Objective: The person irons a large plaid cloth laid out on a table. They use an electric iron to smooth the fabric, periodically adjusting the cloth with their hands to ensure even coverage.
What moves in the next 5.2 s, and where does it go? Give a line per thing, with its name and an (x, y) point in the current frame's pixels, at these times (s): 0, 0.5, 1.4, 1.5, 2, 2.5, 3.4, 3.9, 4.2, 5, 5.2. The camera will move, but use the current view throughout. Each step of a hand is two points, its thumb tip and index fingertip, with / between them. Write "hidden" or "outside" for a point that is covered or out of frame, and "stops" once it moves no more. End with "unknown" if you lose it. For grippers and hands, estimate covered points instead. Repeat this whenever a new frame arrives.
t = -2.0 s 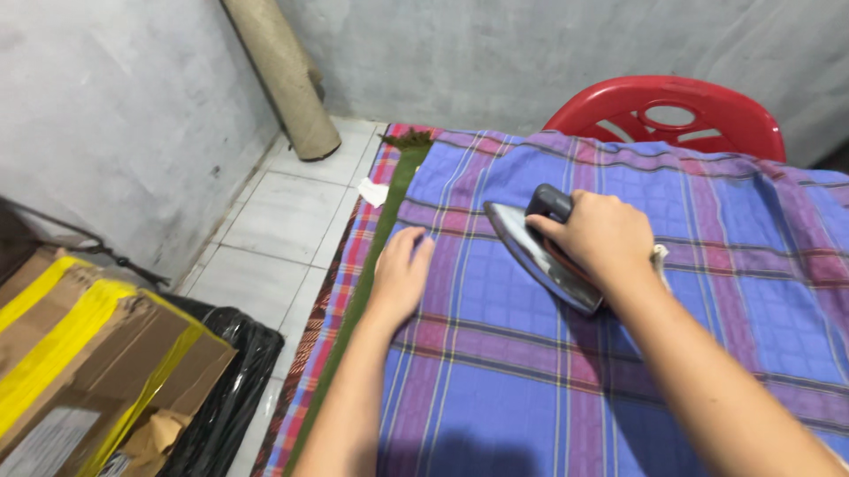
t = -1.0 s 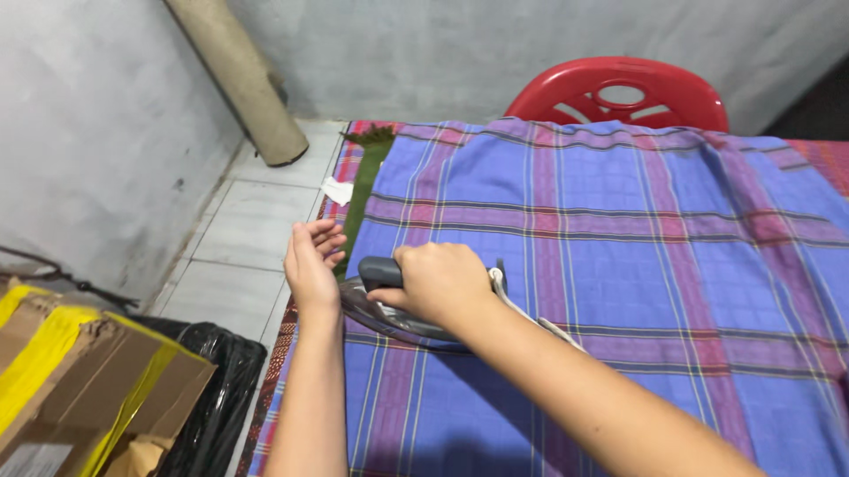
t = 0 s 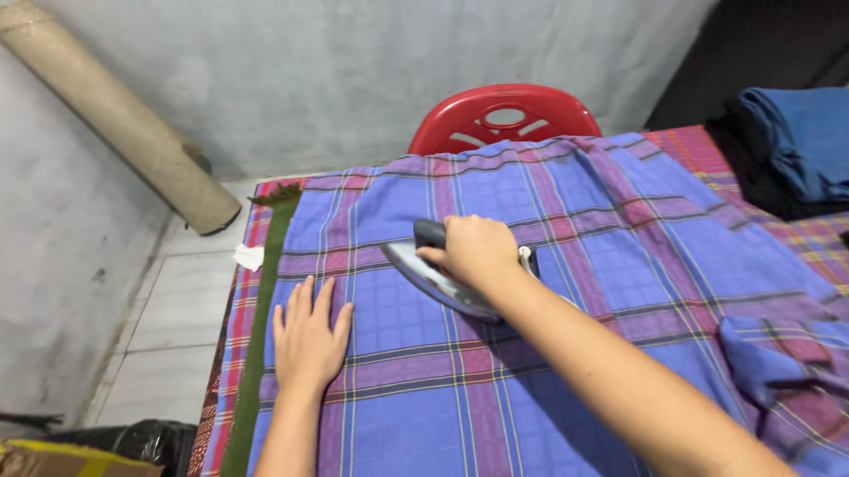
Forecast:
electric iron: (448, 274) (561, 335) (599, 331) (609, 332) (593, 240) (612, 318) (609, 334) (603, 310) (612, 327) (599, 297) (598, 334)
left hand: (350, 307)/(328, 279) (351, 310)/(328, 280) (345, 318)/(327, 287) (346, 321)/(328, 288) (346, 320)/(328, 287) (348, 321)/(331, 288) (345, 322)/(330, 290) (347, 322)/(331, 288) (349, 324)/(334, 290) (350, 324)/(334, 290) (354, 319)/(337, 287)
right hand: (418, 255)/(454, 243) (530, 323)/(574, 306) (577, 309)/(624, 300) (590, 310)/(643, 305) (572, 208)/(619, 205) (590, 290)/(645, 288) (587, 308)/(639, 306) (580, 286)/(631, 285) (586, 300)/(639, 300) (576, 273)/(627, 267) (581, 323)/(630, 308)

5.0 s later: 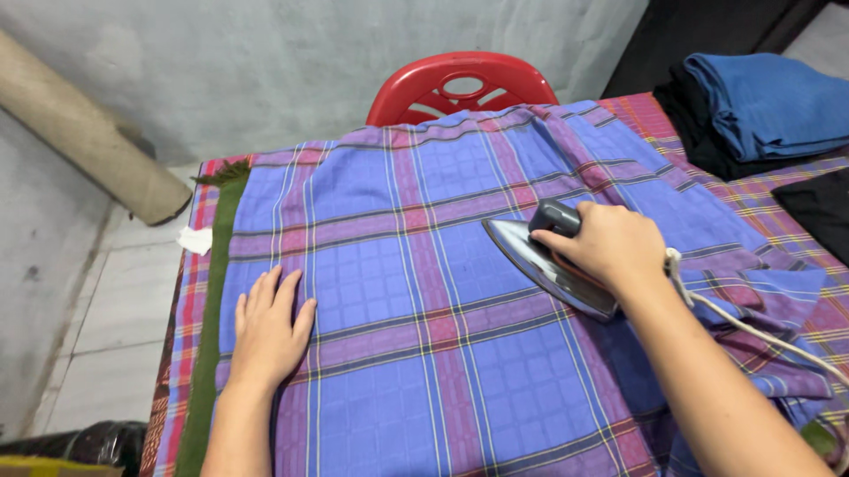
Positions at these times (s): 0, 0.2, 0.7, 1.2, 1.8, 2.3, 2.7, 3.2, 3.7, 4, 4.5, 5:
electric iron: (557, 262) (542, 298) (424, 348) (442, 345) (328, 371) (397, 360) (315, 359) (380, 359) (505, 294) (504, 251) (557, 300) (570, 226)
left hand: (313, 304)/(294, 271) (316, 298)/(298, 268) (316, 299)/(297, 268) (317, 301)/(300, 269) (299, 284)/(293, 269) (301, 288)/(295, 277) (293, 273)/(292, 267) (288, 287)/(288, 274) (343, 306)/(323, 272) (341, 305)/(322, 270) (340, 311)/(323, 275) (338, 313)/(321, 276)
right hand: (534, 240)/(583, 233) (540, 287)/(585, 271) (441, 337)/(485, 307) (476, 332)/(520, 303) (357, 359)/(406, 322) (449, 341)/(492, 312) (367, 345)/(402, 303) (377, 359)/(417, 326) (500, 279)/(550, 265) (481, 224)/(522, 211) (547, 287)/(599, 278) (546, 197)/(593, 194)

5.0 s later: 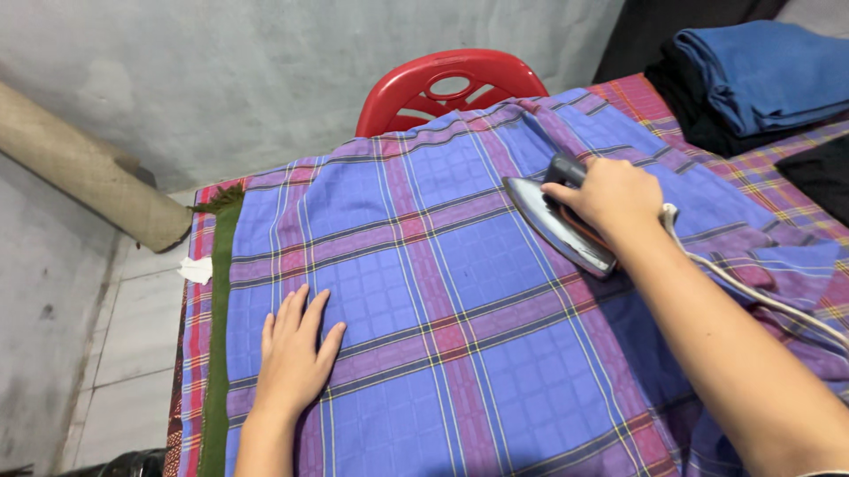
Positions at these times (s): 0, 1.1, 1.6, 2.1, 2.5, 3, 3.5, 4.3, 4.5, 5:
electric iron: (566, 221) (553, 243) outside outside outside (826, 261) stops
blue and purple plaid cloth: (480, 281) (480, 281) (480, 281) (480, 281) (480, 281) (483, 296) (462, 284) (461, 296) (474, 300) (482, 307)
left hand: (342, 327)/(322, 292) (332, 323)/(319, 290) (335, 331)/(320, 297) (326, 334)/(313, 303) (316, 326)/(304, 300) (286, 357)/(270, 326) (232, 403)/(202, 391) (227, 389)/(211, 361) (207, 407)/(207, 383) (229, 440)/(199, 413)
right hand: (542, 191)/(590, 183) (541, 217)/(583, 210) outside outside (825, 335)/outside (778, 315)/(806, 287) (630, 333)/(681, 281) (696, 316)/(727, 274) (760, 326)/(786, 291) (742, 346)/(794, 304)

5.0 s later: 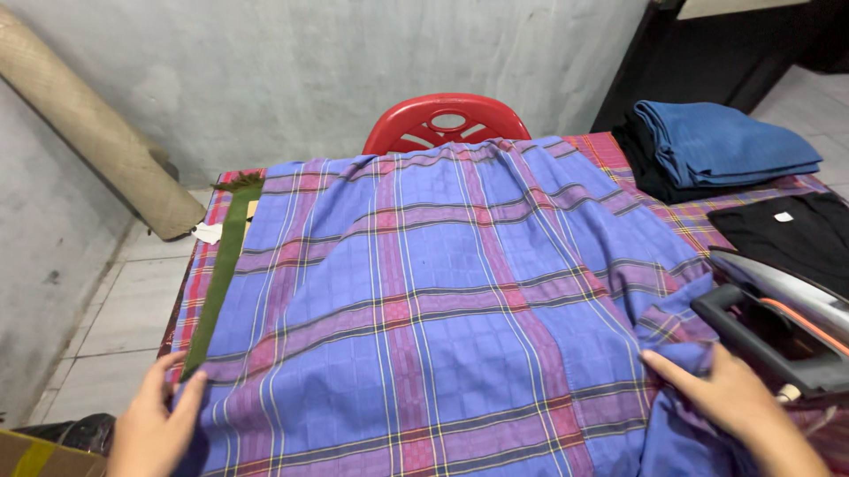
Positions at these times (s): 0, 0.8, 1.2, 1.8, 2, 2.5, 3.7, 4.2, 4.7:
blue and purple plaid cloth: (444, 307) (436, 311) (462, 313) (449, 314) (447, 317) (445, 295) (416, 252) (432, 244) (445, 237)
left hand: (202, 382)/(181, 357) (184, 393)/(191, 380) (167, 458)/(177, 438) (190, 475)/(187, 445) (186, 445)/(170, 418) (222, 392)/(204, 392) (256, 173)/(245, 173) (142, 150)/(143, 150) (153, 142)/(154, 138)
right hand: (658, 362)/(708, 334) (686, 357)/(712, 338) unknown

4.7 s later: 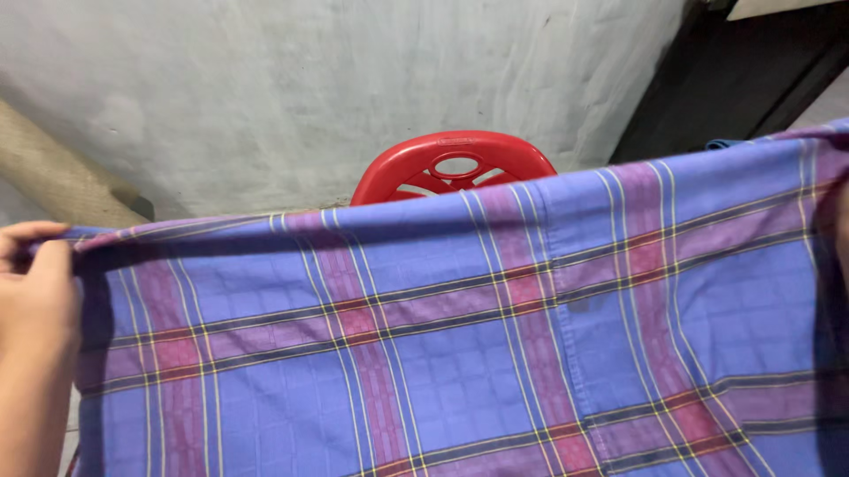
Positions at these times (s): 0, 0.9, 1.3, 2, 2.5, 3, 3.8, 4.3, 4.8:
blue and purple plaid cloth: (464, 331) (456, 376) (464, 434) (394, 475) outside outside (479, 430) (457, 403) (450, 403)
left hand: (61, 246)/(63, 240) (311, 382)/(296, 333) outside outside outside outside outside/(425, 468) (260, 418)/(223, 392) (136, 451)/(119, 451)
right hand: (823, 170)/(829, 161) (508, 352)/(493, 303) outside outside outside outside outside/(454, 440) (460, 370)/(480, 323) (486, 366)/(484, 352)

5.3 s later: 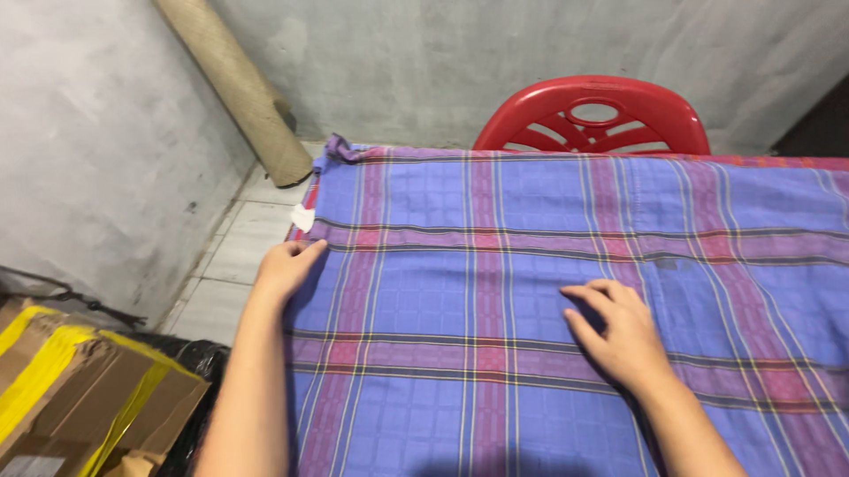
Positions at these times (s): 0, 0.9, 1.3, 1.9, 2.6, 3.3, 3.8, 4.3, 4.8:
blue and purple plaid cloth: (557, 318) (563, 333) (555, 326) (568, 330) (538, 328) (538, 336) stops
left hand: (319, 244)/(311, 258) (291, 364)/(300, 345) (270, 352)/(263, 354) (284, 299)/(301, 276) (314, 294)/(316, 293) (303, 289)/(305, 288) (296, 282)/(295, 287) (305, 325)/(306, 321) (304, 294)/(317, 284)
right hand: (569, 314)/(569, 291) (515, 346)/(545, 288) (505, 357)/(543, 297) (508, 363)/(538, 307) (521, 367)/(546, 307) stops

